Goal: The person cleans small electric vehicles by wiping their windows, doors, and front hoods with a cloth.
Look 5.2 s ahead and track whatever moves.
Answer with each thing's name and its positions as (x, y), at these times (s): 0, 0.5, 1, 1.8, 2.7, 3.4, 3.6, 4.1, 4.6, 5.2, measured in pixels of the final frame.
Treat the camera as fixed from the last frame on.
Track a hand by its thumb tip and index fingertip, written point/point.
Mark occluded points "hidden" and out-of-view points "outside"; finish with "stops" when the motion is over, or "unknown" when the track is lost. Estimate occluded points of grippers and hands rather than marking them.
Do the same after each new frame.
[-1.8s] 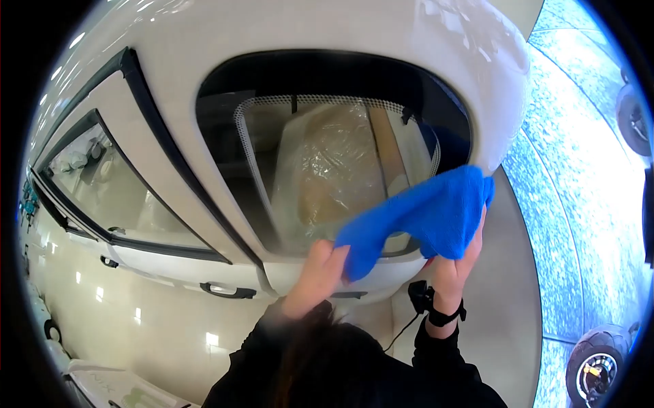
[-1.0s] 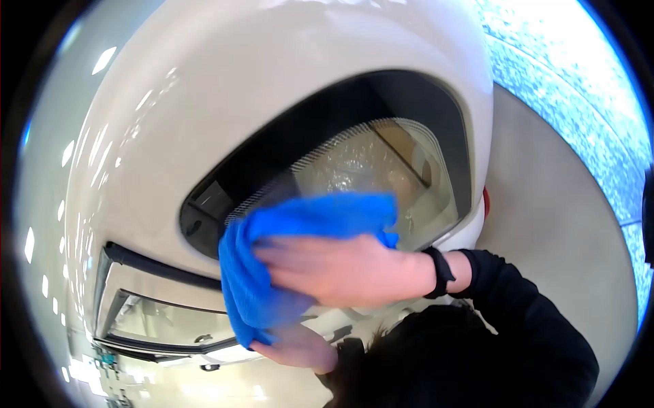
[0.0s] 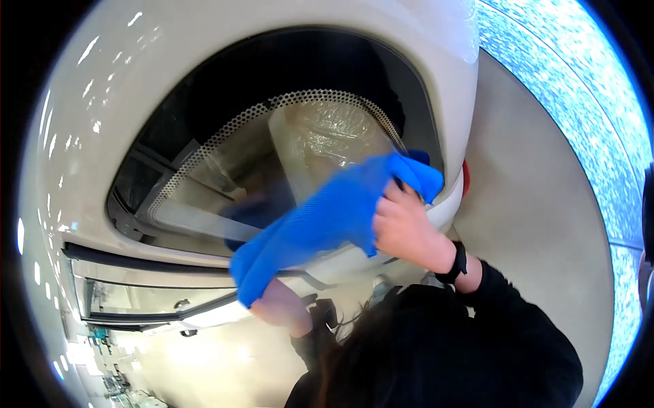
blue microfiber cloth: (332, 214) (305, 248) (291, 178) (321, 146) (405, 240) (315, 293) (295, 312) (249, 330) (195, 335) (172, 340)
left hand: (248, 293)/(245, 262) (301, 264)/(279, 252) (277, 238)/(224, 224) (297, 167)/(255, 166) (396, 262)/(378, 251) (306, 317)/(310, 319) (289, 336)/(288, 335) (248, 357)/(255, 359) (196, 358)/(203, 362) (175, 358)/(181, 362)
right hand: (369, 229)/(363, 215) (337, 249)/(311, 239) (317, 199)/(279, 160) (372, 184)/(338, 146) (420, 244)/(409, 232) (330, 288)/(315, 279) (306, 302)/(290, 301) (265, 322)/(246, 313) (203, 331)/(193, 325) (177, 332)/(168, 327)

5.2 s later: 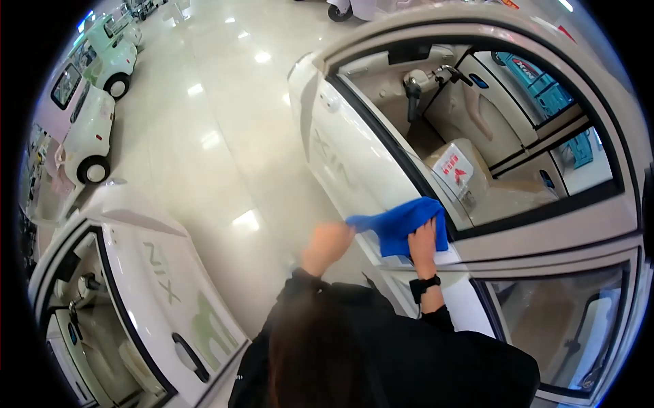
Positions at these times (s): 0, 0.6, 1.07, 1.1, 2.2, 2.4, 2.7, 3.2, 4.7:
blue microfiber cloth: (401, 224) (339, 153) (271, 97) (267, 91) (292, 16) (299, 34) (307, 45) (321, 42) (371, 29)
left hand: (353, 227)/(342, 235) (289, 163)/(283, 171) (236, 96)/(233, 107) (234, 91)/(232, 102) (269, 15)/(264, 21) (273, 32)/(269, 37) (296, 40)/(293, 49) (303, 45)/(307, 43) (365, 19)/(374, 20)
right hand: (413, 232)/(419, 211) (351, 167)/(354, 149) (284, 106)/(287, 95) (281, 99)/(284, 89) (297, 23)/(301, 24) (295, 43)/(299, 45) (307, 45)/(313, 50) (315, 42)/(323, 45) (369, 37)/(369, 39)

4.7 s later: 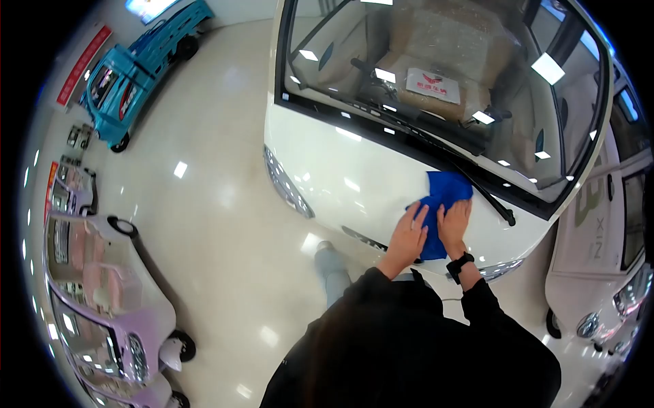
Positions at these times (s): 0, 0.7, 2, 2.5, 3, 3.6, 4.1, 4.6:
blue microfiber cloth: (439, 207) (316, 146) (495, 213) (377, 175) (302, 116) (320, 191) (424, 175) (413, 221)
left hand: (428, 230)/(430, 209) (313, 147)/(321, 135) (482, 237)/(501, 221) (367, 192)/(378, 172) (301, 129)/(299, 110) (317, 206)/(315, 186) (420, 187)/(427, 165) (405, 240)/(413, 221)
right hand: (442, 205)/(454, 201) (318, 155)/(325, 144) (477, 241)/(492, 232) (377, 206)/(386, 188) (305, 133)/(304, 116) (331, 212)/(327, 194) (429, 201)/(439, 180) (414, 246)/(425, 230)

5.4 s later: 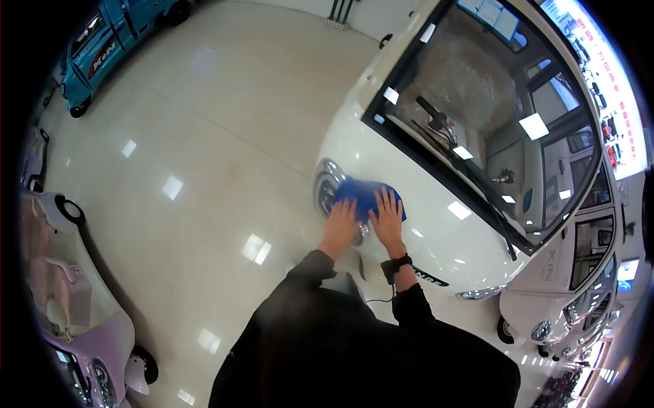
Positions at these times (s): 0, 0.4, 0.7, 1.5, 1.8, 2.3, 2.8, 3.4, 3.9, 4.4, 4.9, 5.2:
blue microfiber cloth: (368, 200) (348, 177) (334, 143) (363, 51) (375, 39) (399, 36) (424, 17) outside (425, 21) (433, 4) outside outside
left hand: (360, 222)/(354, 199) (323, 205)/(323, 193) (292, 148)/(291, 146) (323, 44)/(328, 40) (339, 24)/(346, 21) (383, 15)/(385, 15) (416, 12)/(418, 12) outside (416, 19)/(426, 19) (423, 5)/(429, 8) outside outside
right hand: (372, 211)/(377, 192) (353, 185)/(359, 165) (341, 158)/(348, 138) (367, 65)/(383, 64) (378, 60)/(391, 58) (405, 56)/(415, 56) (426, 20)/(435, 19) outside (418, 23)/(426, 24) (427, 3)/(437, 2) outside outside

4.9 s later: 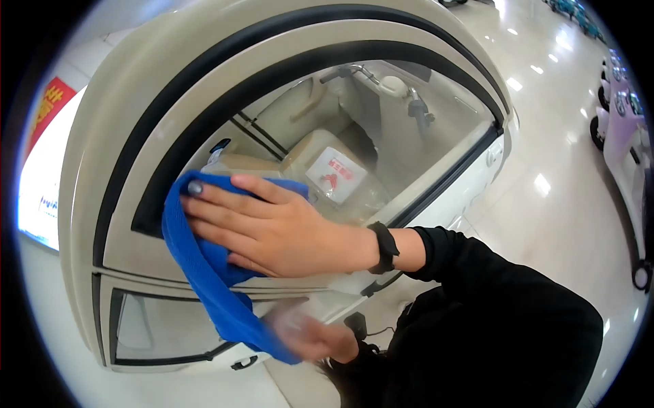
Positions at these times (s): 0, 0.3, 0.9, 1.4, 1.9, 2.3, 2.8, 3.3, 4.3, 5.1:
blue microfiber cloth: (220, 260) (297, 236) (458, 152) (418, 179) (256, 196) (355, 224) (434, 161) (432, 172) (271, 298) (151, 343)
left hand: (297, 316)/(271, 306) (322, 264)/(276, 254) (476, 163)/(479, 140) (417, 200)/(422, 182) (337, 218)/(285, 200) (379, 244)/(357, 231) (453, 201)/(439, 180) (440, 239)/(425, 219) (287, 338)/(272, 321) (185, 365)/(175, 357)
right hand: (230, 255)/(197, 223) (323, 219)/(294, 211) (480, 152)/(480, 130) (444, 173)/(434, 156) (256, 230)/(206, 230) (360, 234)/(337, 230) (439, 165)/(434, 147) (435, 178)/(427, 155) (272, 292)/(287, 249) (154, 347)/(135, 331)

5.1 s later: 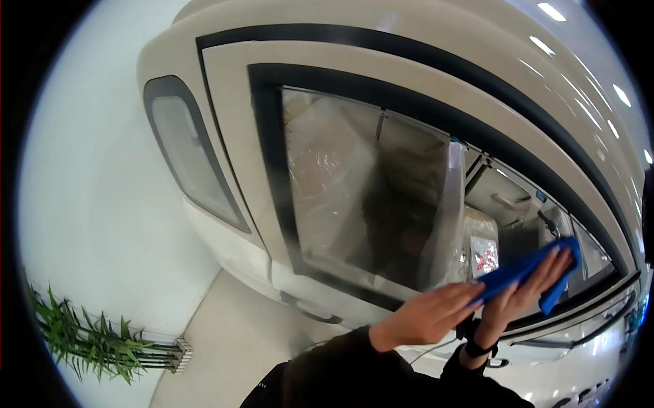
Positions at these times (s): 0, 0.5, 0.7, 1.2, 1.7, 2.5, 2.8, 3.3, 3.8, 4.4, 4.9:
blue microfiber cloth: (529, 270) (306, 158) (325, 220) (395, 187) (563, 264) (480, 262) (377, 230) (474, 261) (495, 318) (401, 265) (333, 251)
left hand: (462, 319)/(477, 302) (251, 259)/(232, 227) (280, 273)/(260, 241) (359, 226)/(333, 180) (542, 286)/(560, 256) (435, 268)/(464, 261) (335, 239)/(324, 209) (440, 276)/(452, 255) (473, 324)/(494, 319) (365, 271)/(386, 268) (342, 273)/(326, 245)
right hand: (520, 276)/(555, 244) (294, 184)/(279, 127) (300, 240)/(292, 203) (352, 207)/(351, 157) (554, 273)/(585, 254) (475, 285)/(492, 262) (342, 242)/(343, 207) (464, 268)/(495, 248) (489, 318)/(515, 315) (389, 274)/(408, 257) (321, 260)/(307, 230)

